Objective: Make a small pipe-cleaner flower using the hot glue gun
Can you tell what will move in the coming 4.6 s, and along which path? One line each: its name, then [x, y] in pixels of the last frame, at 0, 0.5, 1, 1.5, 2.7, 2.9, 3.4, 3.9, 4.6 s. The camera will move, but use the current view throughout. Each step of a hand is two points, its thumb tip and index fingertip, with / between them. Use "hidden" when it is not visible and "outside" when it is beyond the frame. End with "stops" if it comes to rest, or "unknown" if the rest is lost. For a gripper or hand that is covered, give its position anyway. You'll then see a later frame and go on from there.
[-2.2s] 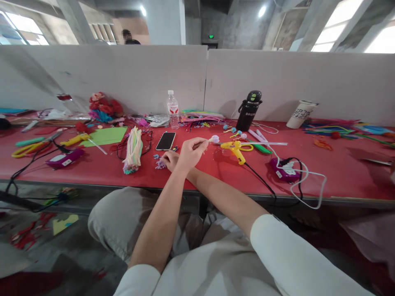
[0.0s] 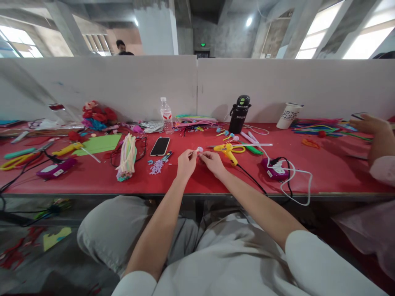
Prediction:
right hand: [199, 154]/[199, 159] [198, 154]/[198, 157] [201, 153]/[201, 156] [207, 146]/[207, 149] [206, 147]/[205, 149] [205, 149]/[204, 148] [203, 152]/[203, 151] [202, 153]/[203, 152] [225, 157]/[235, 158]

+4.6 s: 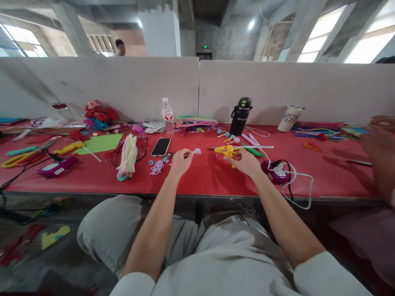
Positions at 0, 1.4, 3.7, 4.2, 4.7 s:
small lilac pipe-cleaner flower on a stick: [197, 151] [197, 154] [201, 143] [204, 146] [193, 139]
yellow hot glue gun: [227, 151] [218, 153] [230, 153] stops
left hand: [194, 153]/[194, 156] [195, 154]/[195, 157] [197, 146]/[198, 149] [200, 147]/[200, 151] [188, 142]/[190, 144]
right hand: [226, 158]/[235, 159] [213, 159]/[218, 164] unknown

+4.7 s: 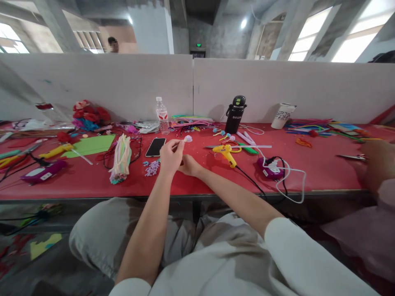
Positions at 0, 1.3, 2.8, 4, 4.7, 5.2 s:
small lilac pipe-cleaner flower on a stick: [188, 139] [201, 148] [199, 149] [200, 152] stops
left hand: [184, 142]/[185, 145] [196, 151]/[196, 157] stops
right hand: [172, 164]/[174, 166] [199, 153]/[199, 156] [204, 149]/[202, 152] stops

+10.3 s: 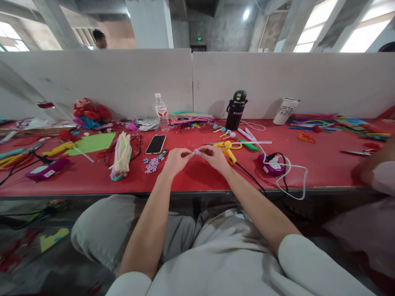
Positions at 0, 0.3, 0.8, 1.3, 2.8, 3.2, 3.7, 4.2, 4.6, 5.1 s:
yellow hot glue gun: [227, 148] [227, 148] [227, 148] [227, 148] [215, 152] [214, 152] [215, 153] [214, 153] [215, 152] [222, 149]
left hand: [194, 155]/[195, 155] [195, 155]/[196, 156] [193, 154]/[194, 155] [195, 154]/[195, 159] [190, 154]/[190, 155] [191, 153]/[192, 154] [192, 153]/[191, 155] [191, 153]/[191, 155] [190, 152]/[190, 153] [187, 152]/[187, 152]
right hand: [199, 153]/[198, 151] [198, 154]/[199, 151] [199, 153]/[197, 150] [198, 152]/[199, 152] [208, 158]/[208, 159] [208, 158]/[208, 160] [207, 159]/[205, 157] [207, 159]/[204, 155] [209, 157]/[206, 153] [221, 158]/[227, 153]

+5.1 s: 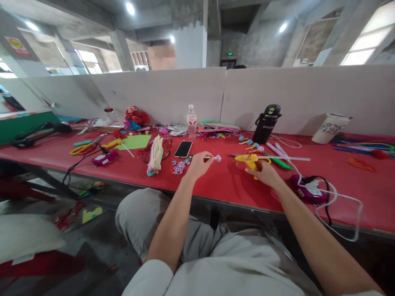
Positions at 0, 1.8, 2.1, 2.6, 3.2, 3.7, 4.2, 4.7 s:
small lilac pipe-cleaner flower on a stick: [218, 158] [221, 145] [221, 148] [222, 153] [229, 155] [229, 156] [229, 157] [226, 159]
left hand: [214, 158]/[214, 159] [217, 147]/[216, 149] [217, 150]/[216, 151] [220, 154]/[218, 155] [225, 157]/[222, 158] [225, 157]/[223, 159] [225, 158]/[223, 160] [221, 159]/[222, 160]
right hand: [247, 170]/[253, 166] [207, 161]/[206, 159] [227, 168]/[224, 165] [227, 165]/[229, 164] [227, 161]/[227, 164] [227, 162]/[228, 165] [227, 163]/[228, 166] [234, 160]/[231, 160]

